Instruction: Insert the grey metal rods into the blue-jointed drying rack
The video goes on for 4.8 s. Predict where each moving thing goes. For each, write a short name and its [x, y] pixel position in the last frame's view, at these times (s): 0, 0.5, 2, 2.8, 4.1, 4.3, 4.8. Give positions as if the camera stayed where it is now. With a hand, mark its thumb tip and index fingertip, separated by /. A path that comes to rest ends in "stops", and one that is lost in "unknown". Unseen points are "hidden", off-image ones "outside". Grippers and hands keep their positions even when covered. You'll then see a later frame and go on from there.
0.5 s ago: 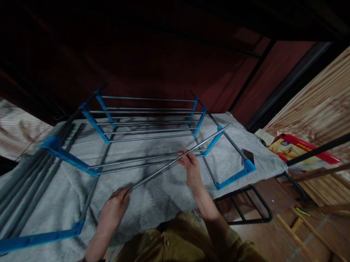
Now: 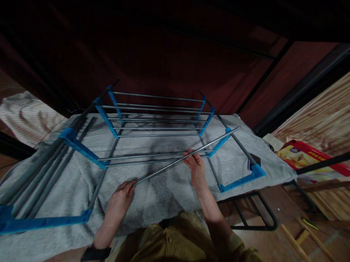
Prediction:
grey metal rod: [183, 158] [184, 158] [184, 160] [175, 165] [172, 174] stops
left hand: [133, 187]/[136, 182] [133, 187]/[135, 182] [139, 183]/[144, 174] [136, 183]/[143, 172] [142, 184]/[149, 176] stops
right hand: [189, 155]/[189, 152] [188, 156]/[189, 154] [191, 157]/[189, 156] [191, 161]/[192, 163] [195, 170]/[196, 173] stops

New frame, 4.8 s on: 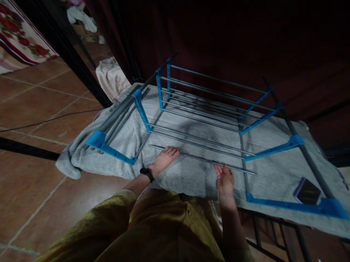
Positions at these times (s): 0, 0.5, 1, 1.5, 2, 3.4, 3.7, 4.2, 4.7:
grey metal rod: [200, 159] [198, 156] [193, 154] [192, 153] stops
right hand: [225, 165]/[225, 168] [225, 165]/[226, 169] [227, 164]/[227, 168] [230, 162]/[229, 167] [231, 161]/[230, 166] [232, 160]/[231, 163] [233, 160]/[231, 165] [233, 160]/[232, 165] [237, 159]/[236, 162]

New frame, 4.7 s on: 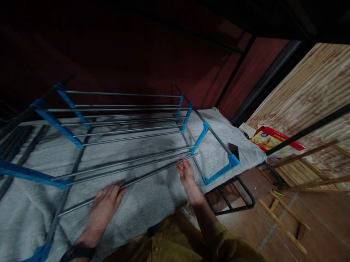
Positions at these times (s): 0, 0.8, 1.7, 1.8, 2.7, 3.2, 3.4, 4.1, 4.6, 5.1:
grey metal rod: [138, 179] [145, 176] [130, 174] [125, 175] [69, 169] [58, 94] [134, 113] [144, 174] [147, 177] [135, 185]
left hand: [124, 192]/[123, 187] [75, 196]/[62, 190] [79, 182]/[72, 176] [88, 180]/[84, 174] [103, 177]/[103, 169] [117, 185]/[120, 175] [112, 187]/[116, 179] [92, 205]/[109, 191] [54, 207]/[55, 195] [1, 219]/outside
right hand: [183, 159]/[184, 162] [187, 166]/[188, 165] [181, 168]/[182, 167] [178, 169]/[179, 168] [163, 183]/[163, 180] [150, 191]/[151, 185] [158, 179]/[159, 174] [173, 162]/[174, 161] [177, 169]/[178, 168] [173, 173]/[175, 170]

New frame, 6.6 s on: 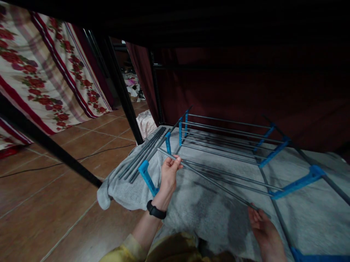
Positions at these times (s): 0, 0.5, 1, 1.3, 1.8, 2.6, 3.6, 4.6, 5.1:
grey metal rod: [207, 178] [198, 170] [190, 164] [182, 157] [176, 133] [237, 164] [216, 173] [221, 175] [221, 174]
left hand: [181, 158]/[178, 158] [192, 162]/[190, 161] [193, 162]/[190, 159] [200, 168]/[197, 165] [205, 182]/[205, 177] [189, 180]/[194, 177] [178, 169]/[178, 168] [173, 162]/[169, 159] [173, 154]/[171, 155]

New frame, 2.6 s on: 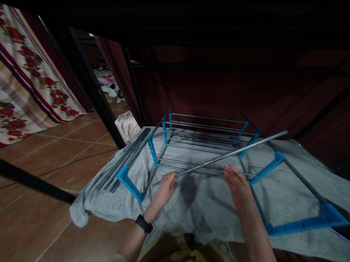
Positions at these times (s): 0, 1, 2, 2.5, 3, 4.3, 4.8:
grey metal rod: [219, 159] [201, 169] [205, 170] [205, 170] [208, 170] [196, 167] [197, 167]
left hand: [175, 180]/[180, 176] [164, 171]/[165, 169] [158, 164]/[153, 161] [157, 156]/[155, 157] [168, 157]/[166, 157] unknown
right hand: [231, 173]/[231, 168] [241, 168]/[241, 170] [249, 175]/[253, 181] [251, 179]/[252, 179] [254, 185]/[254, 183] [256, 169]/[259, 171] [260, 168]/[261, 171]

